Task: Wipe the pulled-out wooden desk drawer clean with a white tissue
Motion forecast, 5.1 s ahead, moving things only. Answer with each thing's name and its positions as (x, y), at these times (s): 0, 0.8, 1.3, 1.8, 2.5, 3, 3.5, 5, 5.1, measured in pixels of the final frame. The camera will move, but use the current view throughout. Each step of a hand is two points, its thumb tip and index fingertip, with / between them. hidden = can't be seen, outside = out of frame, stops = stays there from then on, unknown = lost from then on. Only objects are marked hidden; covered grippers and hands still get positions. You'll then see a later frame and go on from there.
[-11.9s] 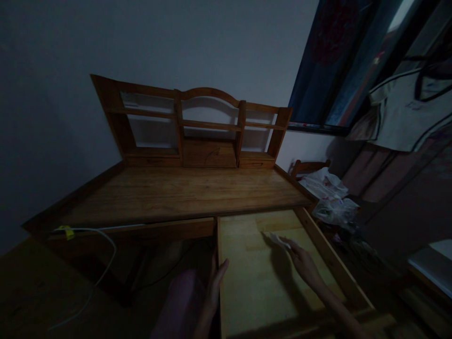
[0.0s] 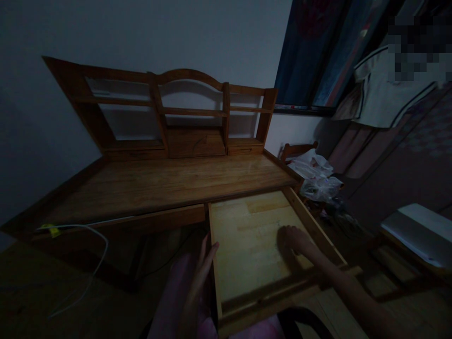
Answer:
left hand: (217, 242)/(211, 234) (217, 241)/(212, 232) (216, 241)/(211, 232) (215, 241)/(211, 231) (217, 242)/(209, 237) (212, 250)/(209, 247) outside unknown
right hand: (290, 238)/(286, 232) (306, 239)/(304, 239) (272, 248)/(262, 237) (282, 226)/(278, 220) (278, 226)/(279, 220) (274, 236)/(275, 229) (277, 239)/(275, 229) stops

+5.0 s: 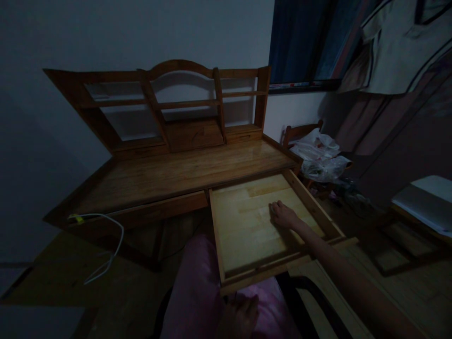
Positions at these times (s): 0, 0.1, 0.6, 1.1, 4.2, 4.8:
white tissue: hidden hidden hidden hidden (229, 230) (204, 210)
right hand: (276, 216)/(272, 207) (276, 216)/(272, 207) (277, 216)/(273, 207) (277, 216)/(273, 207) (238, 221)/(240, 218) (260, 233)/(259, 236)

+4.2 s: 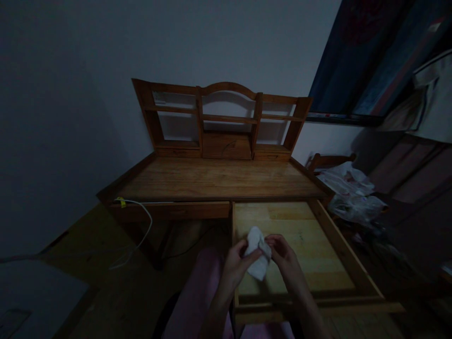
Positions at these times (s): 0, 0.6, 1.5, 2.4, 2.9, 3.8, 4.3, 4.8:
white tissue: (257, 252) (227, 221) (231, 241) (231, 287) (220, 271) (223, 244) (255, 304) (258, 299)
left hand: (260, 250)/(255, 245) (226, 221)/(228, 222) (234, 250)/(236, 247) (241, 303)/(241, 304) (224, 278)/(223, 293) (220, 269)/(223, 261) (253, 312)/(254, 327) (253, 293)/(249, 316)
right hand: (268, 245)/(269, 242) (287, 264)/(283, 267) (283, 264)/(279, 268) (282, 264)/(279, 268) (282, 265)/(279, 267) (283, 263)/(280, 270) (283, 264)/(280, 268) (285, 266)/(283, 268)

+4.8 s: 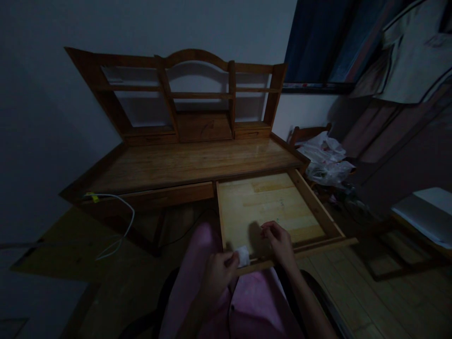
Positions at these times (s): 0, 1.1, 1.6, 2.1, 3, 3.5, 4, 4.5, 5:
white tissue: (242, 256) (250, 260) (243, 218) (252, 226) (256, 226) (256, 228) (257, 225) stops
left hand: (237, 253)/(235, 271) (245, 263)/(241, 278) unknown
right hand: (265, 227)/(263, 229) (272, 226)/(268, 226) (264, 218)/(253, 217) (262, 220)/(261, 219) (269, 219)/(271, 218) (268, 220)/(268, 219) (265, 221)/(262, 219) stops

